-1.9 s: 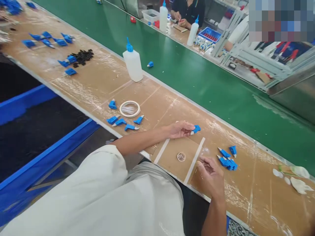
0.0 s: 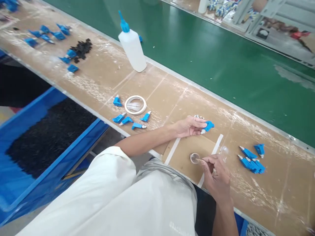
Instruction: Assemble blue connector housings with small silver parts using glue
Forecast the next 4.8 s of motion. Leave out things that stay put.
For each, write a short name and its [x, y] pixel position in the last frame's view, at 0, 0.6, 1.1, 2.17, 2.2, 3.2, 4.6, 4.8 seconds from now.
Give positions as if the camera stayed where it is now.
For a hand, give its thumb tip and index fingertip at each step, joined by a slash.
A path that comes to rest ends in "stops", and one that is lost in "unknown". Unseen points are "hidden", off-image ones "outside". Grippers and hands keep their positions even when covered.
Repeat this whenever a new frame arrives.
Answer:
blue connector housing: [209, 126] [213, 139] [215, 146] [214, 146] [214, 146] [212, 144] [193, 95] [194, 98]
thin glue applicator stick: [199, 159] [227, 161] [225, 155] [223, 154] [223, 154] [225, 169] [197, 159] [197, 159]
left hand: [210, 127]/[209, 125] [215, 139]/[216, 139] [217, 145]/[218, 146] [214, 145]/[217, 145] [214, 145]/[218, 146] [211, 142]/[216, 144] [189, 95]/[192, 94] [192, 97]/[194, 96]
right hand: [204, 162]/[203, 164] [239, 163]/[239, 165] [232, 156]/[230, 161] [223, 154]/[223, 158] [223, 153]/[223, 158] [232, 171]/[234, 173] [207, 119]/[206, 123] [210, 121]/[208, 125]

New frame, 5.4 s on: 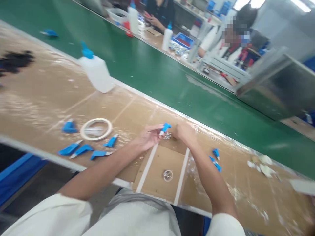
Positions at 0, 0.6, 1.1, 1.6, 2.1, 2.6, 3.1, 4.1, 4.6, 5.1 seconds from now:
blue connector housing: [166, 128] [167, 129] [175, 145] [175, 147] [173, 146] [173, 147] [174, 149] [181, 151] [202, 149] [180, 117]
small silver part: [178, 141] [182, 150] [191, 156] [180, 158] [178, 156] [177, 158] [177, 158] hidden hidden hidden
left hand: [166, 128]/[167, 126] [166, 129]/[168, 128] [176, 144]/[180, 144] [178, 148]/[183, 144] [178, 149]/[182, 144] [179, 151]/[183, 145] [179, 153]/[182, 147] [185, 152]/[184, 146] [198, 144]/[196, 138] [184, 103]/[183, 99]
right hand: [172, 131]/[175, 131] [182, 147]/[184, 149] [192, 155]/[193, 155] [182, 156]/[183, 156] [179, 156]/[181, 157] [177, 157]/[180, 158] [176, 157]/[182, 157] [183, 156]/[185, 157] [198, 170]/[195, 167] [211, 213]/[206, 212]

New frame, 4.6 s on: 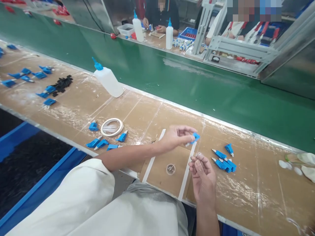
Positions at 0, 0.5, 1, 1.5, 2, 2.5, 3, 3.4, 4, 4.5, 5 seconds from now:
blue connector housing: [195, 138] [177, 109] [167, 93] stops
blue connector housing: [229, 149] [229, 149] [230, 152] [225, 169] [219, 174] [183, 137] [175, 141] [174, 142] [174, 141] [171, 139] [177, 138]
thin glue applicator stick: [171, 168] [171, 168] [171, 168] [171, 168] [171, 168] [171, 168] [169, 171] [169, 175] [167, 174] [167, 174] [172, 168]
left hand: [196, 134]/[196, 130] [186, 97]/[185, 93] [226, 153]/[230, 153] [221, 171]/[222, 169] [219, 188]/[220, 167] [182, 138]/[186, 134] [179, 142]/[178, 137] [177, 145]/[176, 139] [172, 144]/[172, 139] [173, 142]/[173, 137] [178, 138]/[179, 135]
right hand: [197, 163]/[196, 161] [217, 212]/[213, 211] [217, 204]/[214, 204] [227, 187]/[226, 174] [219, 181]/[217, 176] [177, 169]/[180, 165] [169, 167]/[169, 168] [168, 174]/[168, 174] [169, 179]/[167, 179] [172, 180]/[169, 178] [176, 168]/[175, 172]

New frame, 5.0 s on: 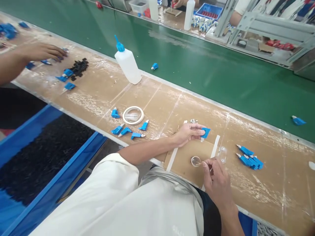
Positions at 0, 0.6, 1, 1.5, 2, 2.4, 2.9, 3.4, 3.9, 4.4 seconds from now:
blue connector housing: [205, 133] [210, 146] [211, 149] [211, 149] [210, 149] [210, 149] [209, 145] [183, 97] [190, 101] [187, 100]
blue connector housing: [298, 121] [298, 121] [298, 121] [298, 121] [298, 121] [298, 121] [298, 121] [298, 121] [254, 98] [231, 118]
thin glue applicator stick: [201, 163] [229, 166] [223, 159] [220, 157] [219, 158] [218, 157] [204, 163] [198, 160] stops
left hand: [208, 133]/[206, 130] [211, 144]/[213, 144] [212, 148]/[215, 148] [211, 147]/[215, 148] [211, 148]/[214, 148] [211, 147]/[214, 148] [209, 143]/[214, 143] [182, 100]/[187, 92] [188, 103]/[190, 99] [185, 102]/[188, 98]
right hand: [205, 163]/[204, 168] [237, 169]/[236, 168] [230, 163]/[226, 163] [223, 162]/[223, 159] [221, 161]/[218, 161] [223, 161]/[219, 161] [211, 166]/[208, 164] [215, 136]/[213, 137] [247, 98]/[256, 96] [230, 119]/[231, 120]

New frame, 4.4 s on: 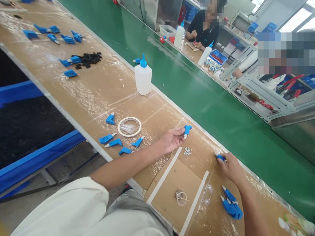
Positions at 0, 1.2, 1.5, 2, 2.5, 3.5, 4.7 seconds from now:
blue connector housing: [187, 130] [189, 134] [195, 152] [199, 164] [199, 167] [199, 168] [200, 175]
blue connector housing: [220, 157] [214, 161] stops
small silver part: hidden [194, 146] [207, 164] [204, 177] [202, 174] [199, 174] hidden
left hand: [185, 131]/[188, 127] [188, 133]/[191, 132] [197, 150]/[200, 148] [199, 162]/[203, 158] [200, 166]/[204, 160] [201, 173]/[203, 161] [202, 177]/[204, 167]
right hand: [218, 155]/[218, 156] [194, 147]/[193, 151] [207, 165]/[206, 164] [205, 178]/[204, 178] [202, 175]/[202, 176] [199, 176]/[200, 177] [200, 181]/[200, 181]

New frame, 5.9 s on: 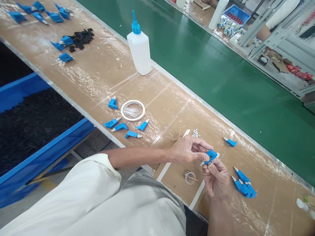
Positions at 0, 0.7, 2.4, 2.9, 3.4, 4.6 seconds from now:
blue connector housing: [211, 157] [211, 158] [202, 85] stops
blue connector housing: [230, 142] [230, 142] [253, 160] [254, 182] [256, 197] [208, 153]
left hand: [214, 163]/[214, 151] [214, 159]/[213, 149] [256, 170]/[245, 167] [248, 187]/[249, 186] [253, 198]/[250, 200] [204, 154]/[212, 151]

